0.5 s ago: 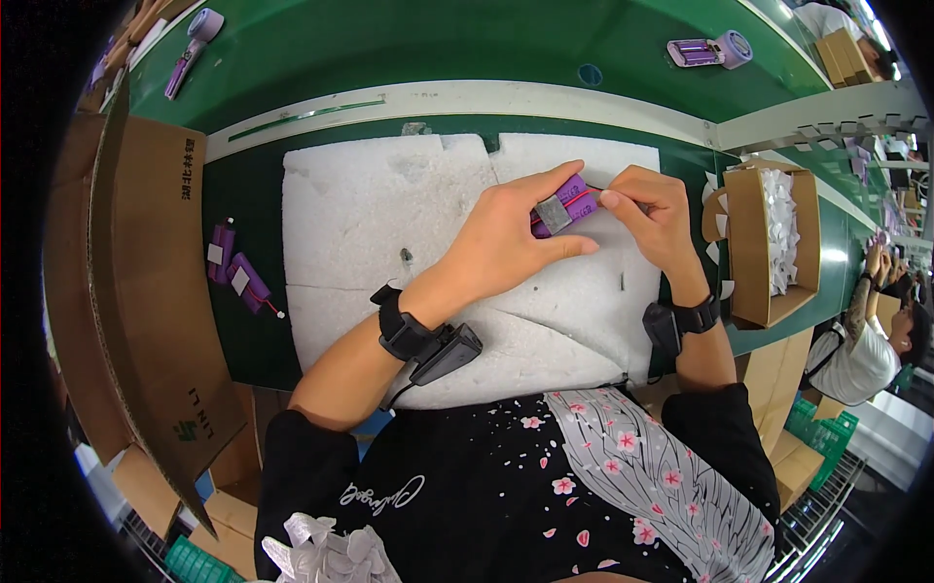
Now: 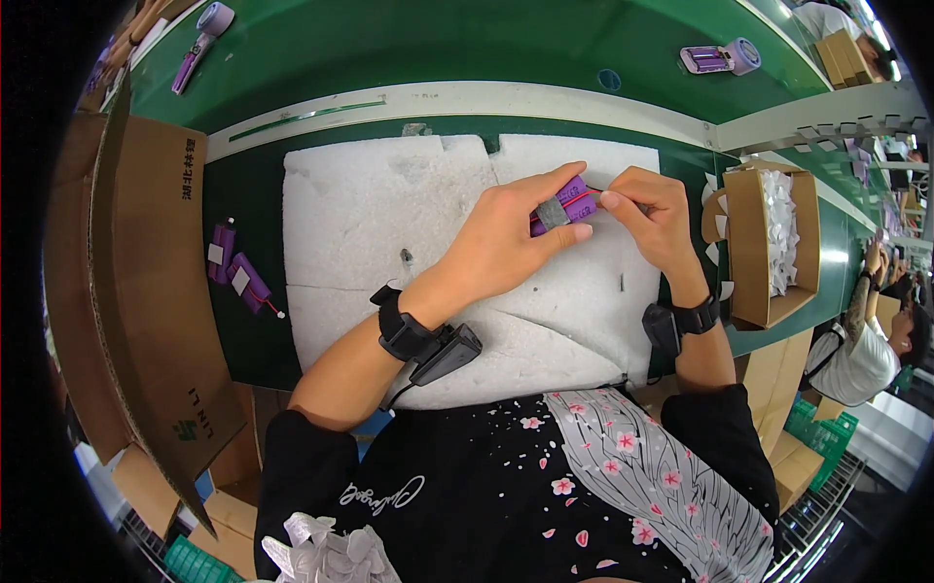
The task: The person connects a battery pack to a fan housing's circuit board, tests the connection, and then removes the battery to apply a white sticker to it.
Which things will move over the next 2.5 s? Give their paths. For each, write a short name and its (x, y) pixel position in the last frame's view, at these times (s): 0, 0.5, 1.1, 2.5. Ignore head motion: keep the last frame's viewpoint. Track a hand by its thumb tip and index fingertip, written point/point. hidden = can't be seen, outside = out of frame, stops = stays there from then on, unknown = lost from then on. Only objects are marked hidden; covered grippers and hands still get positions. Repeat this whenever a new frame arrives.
purple battery pack with gray pad: (563, 206) (566, 205) (557, 211) (539, 150)
left hand: (586, 237)/(580, 168) (588, 227)/(581, 168) (577, 233)/(573, 173) (539, 141)/(546, 114)

